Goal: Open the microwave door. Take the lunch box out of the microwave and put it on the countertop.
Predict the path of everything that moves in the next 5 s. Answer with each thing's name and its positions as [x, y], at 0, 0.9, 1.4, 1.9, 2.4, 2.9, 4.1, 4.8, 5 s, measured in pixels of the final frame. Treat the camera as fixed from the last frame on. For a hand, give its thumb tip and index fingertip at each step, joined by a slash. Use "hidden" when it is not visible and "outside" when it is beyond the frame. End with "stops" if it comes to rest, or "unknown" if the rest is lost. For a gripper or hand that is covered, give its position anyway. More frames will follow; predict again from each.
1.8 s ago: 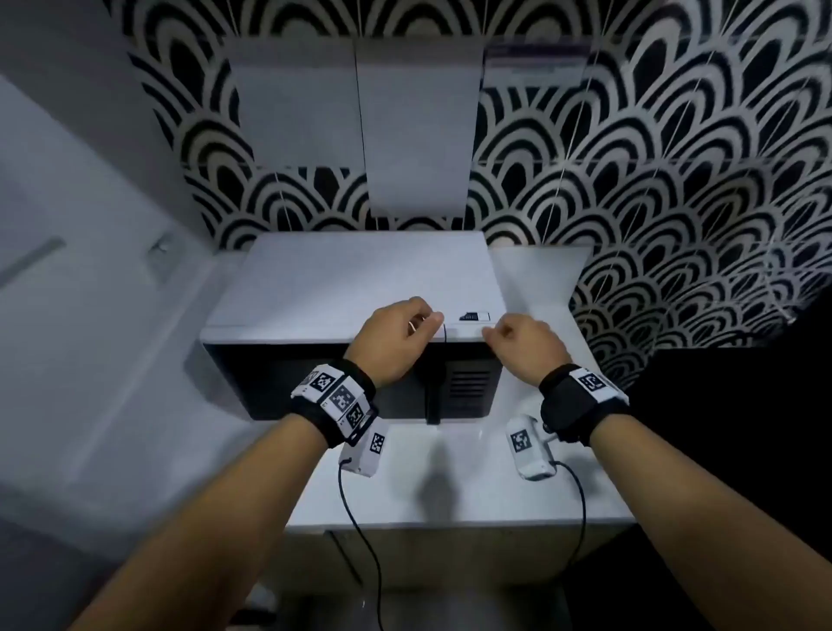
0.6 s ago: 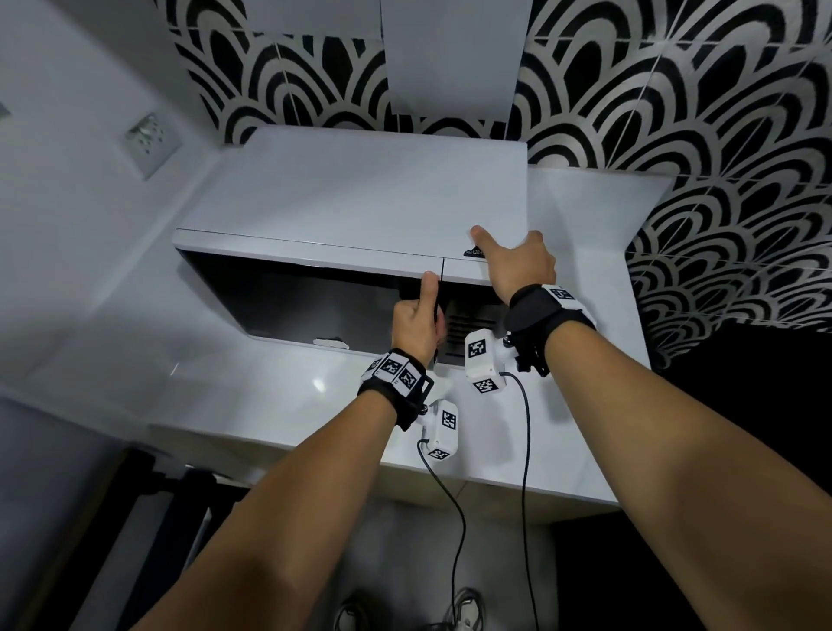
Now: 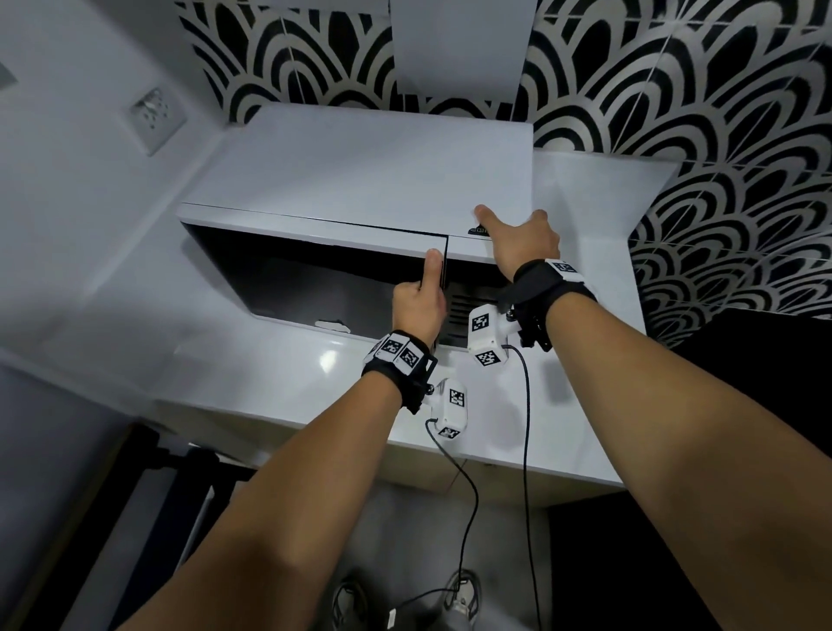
microwave door: [328, 280] [280, 326] [254, 329] [196, 332] [172, 347] [187, 356] stops
clear lunch box of rice: hidden [350, 269] [350, 269] [350, 269] [350, 269] [350, 269] [346, 273] [403, 362] [454, 374]
left hand: [438, 252]/[427, 306] [332, 371]/[277, 333] [242, 391]/[224, 370] [154, 381]/[78, 371] [83, 349]/[41, 379] [235, 309]/[230, 287] [315, 271]/[305, 270] [383, 329]/[398, 352] [435, 343]/[444, 357]
right hand: [483, 204]/[524, 220] [478, 205]/[517, 222] [478, 206]/[524, 224] [479, 208]/[524, 227] [483, 208]/[525, 227] [485, 220]/[532, 212] [369, 281]/[385, 290] [445, 324]/[432, 332] [491, 347]/[476, 348]

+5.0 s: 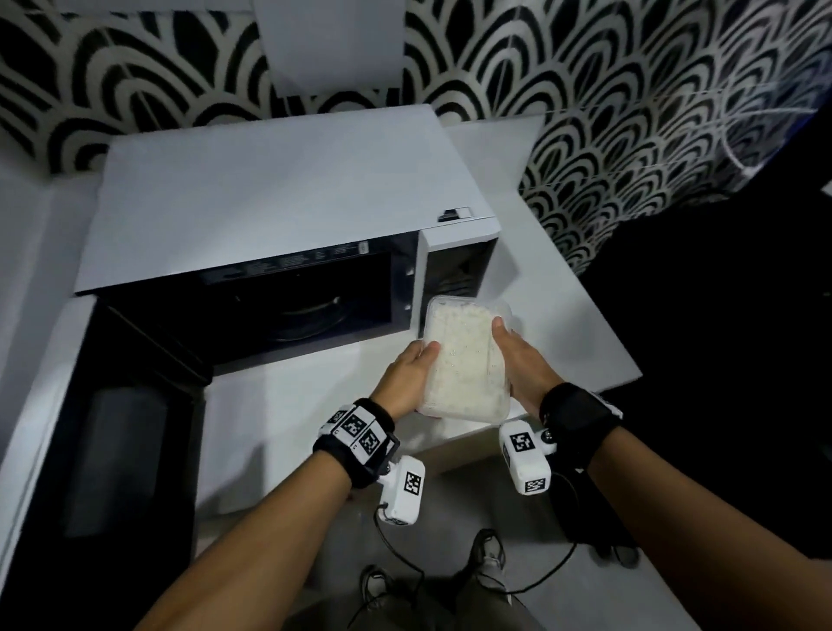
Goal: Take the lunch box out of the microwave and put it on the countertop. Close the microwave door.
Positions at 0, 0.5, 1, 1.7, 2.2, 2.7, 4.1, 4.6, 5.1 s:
microwave door: [104, 468] [104, 468] [104, 468] [104, 468] [104, 468] [104, 468] [138, 436] [187, 431] [269, 369]
clear lunch box of rice: [464, 359] [559, 312] [536, 254] [511, 242] [511, 242] [517, 232] stops
left hand: [441, 338]/[437, 348] [523, 286]/[526, 304] [509, 241]/[502, 252] [476, 238]/[474, 247] [482, 231]/[482, 243] [516, 228]/[486, 221] outside outside [341, 499]/[380, 560]
right hand: [494, 320]/[473, 327] [591, 280]/[575, 305] [556, 228]/[541, 249] [526, 221]/[517, 240] [526, 222]/[517, 239] [538, 202]/[539, 194] unknown

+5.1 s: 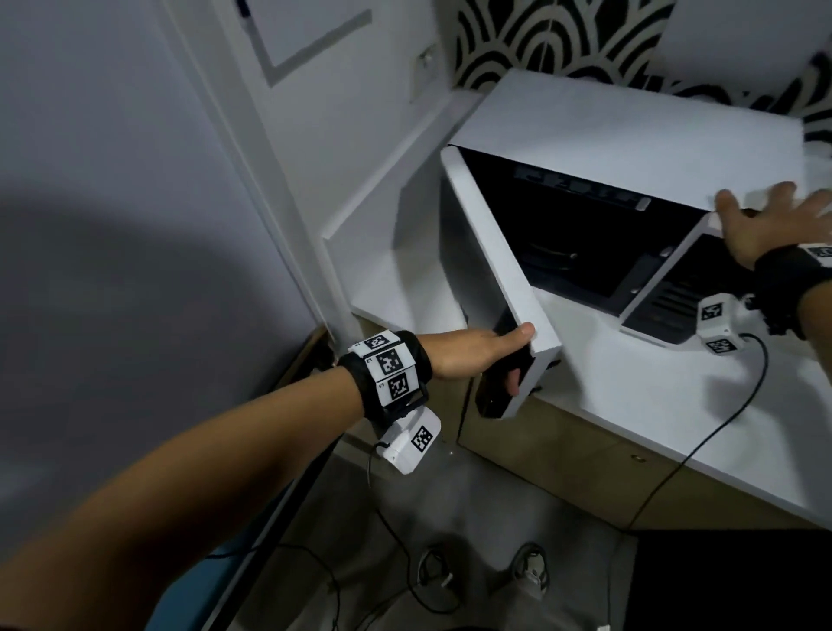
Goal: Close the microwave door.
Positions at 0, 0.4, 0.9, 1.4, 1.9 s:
microwave door: [487, 280] [522, 255] [534, 240] stops
left hand: [528, 325]/[514, 395] [650, 281]/[645, 338] [696, 232]/[673, 303] [687, 236]/[672, 293] [684, 234]/[670, 290]
right hand: [726, 187]/[790, 193] [739, 195]/[790, 191] [736, 195]/[794, 183] [774, 194]/[818, 208] [767, 195]/[797, 220]

